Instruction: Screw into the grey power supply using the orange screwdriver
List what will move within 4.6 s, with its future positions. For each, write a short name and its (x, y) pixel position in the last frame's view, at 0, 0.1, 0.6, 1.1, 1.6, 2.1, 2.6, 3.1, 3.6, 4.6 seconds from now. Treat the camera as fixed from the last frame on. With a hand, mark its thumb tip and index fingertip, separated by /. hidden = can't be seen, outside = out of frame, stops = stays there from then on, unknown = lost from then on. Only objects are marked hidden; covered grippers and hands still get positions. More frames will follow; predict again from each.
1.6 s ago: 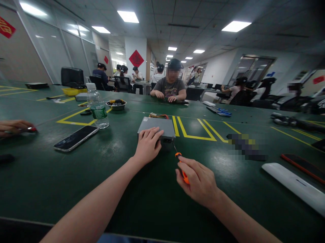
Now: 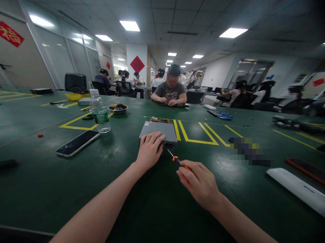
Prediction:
orange and black screwdriver: (180, 164) (180, 164) (170, 172) (170, 173) (166, 175) (164, 176) (161, 176) (162, 176) (168, 173) (175, 170)
left hand: (162, 145)/(166, 137) (162, 145)/(166, 137) (162, 147)/(168, 141) (165, 149)/(166, 150) (163, 148)/(167, 145) (161, 146)/(165, 137) (162, 145)/(166, 137) unknown
right hand: (179, 172)/(177, 171) (179, 172)/(177, 171) (163, 193)/(163, 184) (166, 195)/(167, 175) (162, 196)/(162, 182) (160, 198)/(159, 183) (158, 199)/(156, 186) (158, 197)/(158, 184) (171, 182)/(163, 176) (172, 182)/(172, 173)

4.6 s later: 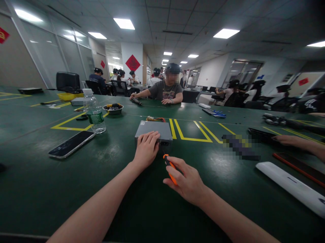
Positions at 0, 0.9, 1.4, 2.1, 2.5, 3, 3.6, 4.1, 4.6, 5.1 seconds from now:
orange and black screwdriver: (170, 167) (180, 167) (184, 163) (178, 167) (180, 165) (177, 168) (179, 170) (178, 170) (179, 168) (183, 173)
left hand: (158, 143)/(161, 136) (157, 143)/(161, 136) (157, 143)/(161, 136) (157, 143)/(161, 136) (156, 145)/(161, 135) (156, 145)/(161, 135) (155, 145)/(161, 136) (155, 140)/(158, 134) (143, 134)/(141, 129) (143, 136)/(142, 127)
right hand: (167, 179)/(167, 170) (179, 168)/(178, 165) (183, 165)/(183, 162) (177, 176)/(174, 168) (178, 171)/(176, 167) (177, 173)/(177, 172) (178, 172)/(177, 167) (176, 176)/(177, 168) (178, 175)/(180, 166) (181, 178)/(185, 168)

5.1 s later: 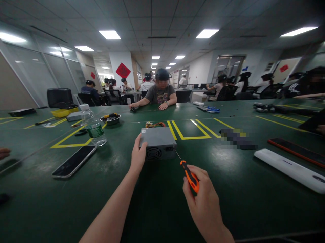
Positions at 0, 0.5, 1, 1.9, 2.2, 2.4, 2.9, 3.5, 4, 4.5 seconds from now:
orange and black screwdriver: (188, 173) (188, 174) (185, 171) (188, 175) (181, 176) (180, 176) (178, 179) (179, 174) stops
left hand: (145, 143)/(142, 134) (162, 150)/(162, 141) stops
right hand: (187, 178)/(189, 168) (188, 178)/(188, 172) (187, 173)/(181, 168) (184, 177)/(183, 178) (180, 181)/(177, 181) (179, 180)/(176, 180) (172, 189)/(172, 177) (182, 178)/(176, 176) (178, 186)/(173, 182) (179, 188)/(172, 182)

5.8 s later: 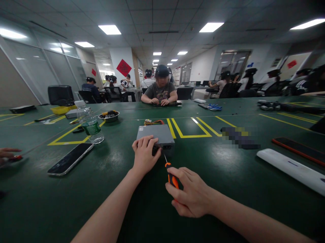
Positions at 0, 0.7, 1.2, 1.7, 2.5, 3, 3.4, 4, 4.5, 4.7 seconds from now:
orange and black screwdriver: (171, 175) (167, 178) (168, 177) (170, 177) (180, 169) (177, 170) (177, 170) (176, 171) (176, 170) (178, 169)
right hand: (171, 202)/(166, 186) (170, 201)/(164, 187) (171, 199)/(165, 184) (173, 188)/(166, 181) (175, 179)/(176, 178) (176, 182)/(172, 178) (174, 180)/(172, 179) (175, 182)/(171, 179) (174, 183)/(171, 176) (174, 181)/(172, 176)

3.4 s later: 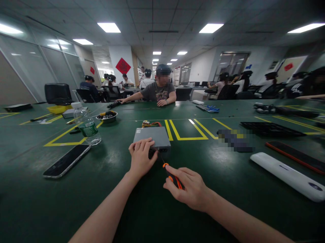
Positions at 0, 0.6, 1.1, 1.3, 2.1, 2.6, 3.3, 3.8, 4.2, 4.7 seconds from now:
orange and black screwdriver: (172, 175) (170, 176) (171, 175) (172, 174) (171, 181) (173, 174) (179, 173) (185, 168) (183, 173) (182, 174)
right hand: (169, 184)/(166, 184) (169, 187)/(165, 184) (169, 187)/(165, 181) (168, 186)/(166, 181) (167, 188)/(162, 185) (169, 182)/(167, 181) (177, 177)/(177, 179) (183, 172)/(183, 174) (180, 178)/(177, 178) (176, 184)/(177, 182)

